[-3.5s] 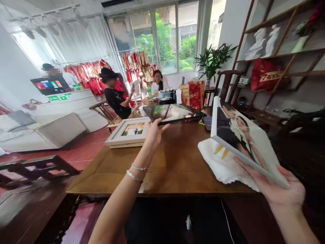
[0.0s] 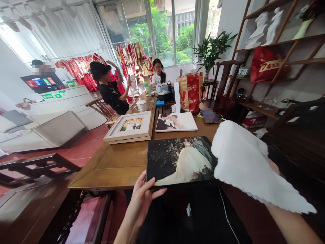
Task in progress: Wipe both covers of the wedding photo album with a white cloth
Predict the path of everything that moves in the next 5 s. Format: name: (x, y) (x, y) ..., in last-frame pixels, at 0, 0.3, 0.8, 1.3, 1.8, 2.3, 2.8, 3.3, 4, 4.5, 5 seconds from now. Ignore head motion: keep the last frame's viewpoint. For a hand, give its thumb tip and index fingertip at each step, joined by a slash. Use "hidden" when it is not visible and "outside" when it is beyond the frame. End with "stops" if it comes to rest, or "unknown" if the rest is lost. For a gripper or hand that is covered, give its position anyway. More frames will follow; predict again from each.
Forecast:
white cloth: hidden (238, 160) (236, 158) (230, 152) (223, 147) (210, 137) (212, 142) (214, 140) (212, 178) (203, 140) (221, 160)
left hand: (158, 179)/(154, 170) (163, 177)/(160, 168) (159, 163)/(153, 151) (166, 161)/(168, 150) (167, 162)/(166, 149) (168, 164)/(168, 149) (169, 163)/(168, 149) (166, 160)/(167, 150) (168, 164)/(168, 151) (168, 163)/(169, 151) (164, 159)/(166, 150)

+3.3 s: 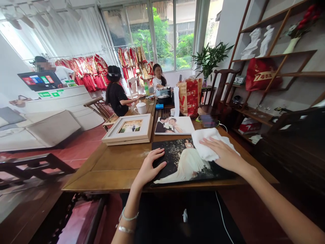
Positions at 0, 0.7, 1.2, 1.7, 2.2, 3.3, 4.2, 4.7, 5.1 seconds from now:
white cloth: (212, 144) (210, 182) (201, 143) (218, 164) (190, 164) (193, 180) (178, 142) (214, 162) (214, 150)
left hand: (165, 162)/(167, 153) (167, 166)/(168, 154) (167, 165)/(168, 154) (164, 161)/(166, 152) (159, 159)/(164, 149) (159, 156)/(161, 148) (161, 160)/(163, 151) stops
right hand: (215, 156)/(199, 143) (218, 197)/(194, 176) (199, 155)/(187, 142) (225, 181)/(202, 163) (188, 179)/(172, 159) (199, 205)/(175, 176) (180, 148)/(171, 144) (220, 179)/(196, 160) (216, 165)/(198, 148)

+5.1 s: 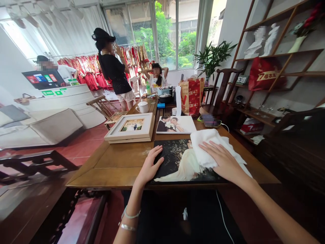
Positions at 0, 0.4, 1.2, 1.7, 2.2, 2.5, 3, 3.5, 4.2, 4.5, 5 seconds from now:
white cloth: (216, 149) (206, 142) (215, 152) (204, 169) (205, 143) (201, 166) (208, 139) (207, 165) (209, 141) (216, 162) (203, 141)
right hand: (217, 164)/(199, 147) (207, 154)/(191, 141) (210, 164)/(195, 147) (215, 188)/(190, 170) (198, 150)/(188, 138) (210, 187)/(182, 165) (199, 144)/(191, 135) (216, 186)/(189, 166) (208, 152)/(195, 139) (219, 178)/(198, 157) (201, 151)/(189, 139)

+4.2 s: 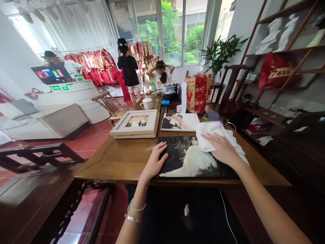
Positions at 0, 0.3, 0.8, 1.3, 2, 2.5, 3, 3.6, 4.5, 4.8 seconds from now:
white cloth: (217, 139) (225, 160) (211, 138) (210, 152) (199, 169) (199, 163) (205, 158) (172, 134) (195, 164) (205, 163)
right hand: (216, 150)/(202, 136) (227, 176)/(206, 154) (209, 148)/(196, 136) (217, 169)/(193, 151) (212, 194)/(179, 170) (193, 178)/(178, 157) (205, 174)/(187, 158) (170, 142)/(164, 139) (197, 184)/(174, 163) (211, 184)/(186, 162)

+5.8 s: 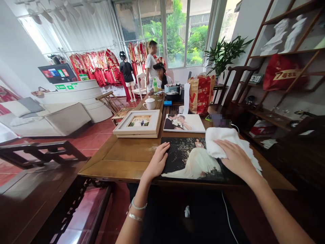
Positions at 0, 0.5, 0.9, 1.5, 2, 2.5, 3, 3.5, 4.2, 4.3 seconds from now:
white cloth: (229, 146) (195, 165) (198, 172) (198, 174) (207, 144) (213, 158) (211, 147) (214, 146) (221, 171) (219, 166)
right hand: (224, 157)/(213, 143) (193, 185)/(174, 162) (199, 195)/(176, 168) (194, 196)/(175, 169) (202, 154)/(189, 140) (218, 176)/(194, 155) (210, 161)/(193, 146) (217, 161)/(198, 146) (232, 195)/(201, 169) (232, 188)/(202, 165)

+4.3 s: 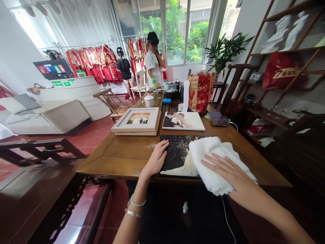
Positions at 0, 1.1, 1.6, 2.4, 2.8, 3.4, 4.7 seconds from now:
white cloth: (218, 163) (229, 162) (213, 138) (201, 138) (205, 162) (195, 141) (196, 175)
right hand: (231, 185)/(201, 162) (235, 184)/(209, 160) (213, 151)/(198, 138) (197, 148)/(186, 135) (210, 183)/(185, 158) (190, 153)/(178, 138) (205, 199)/(175, 169)

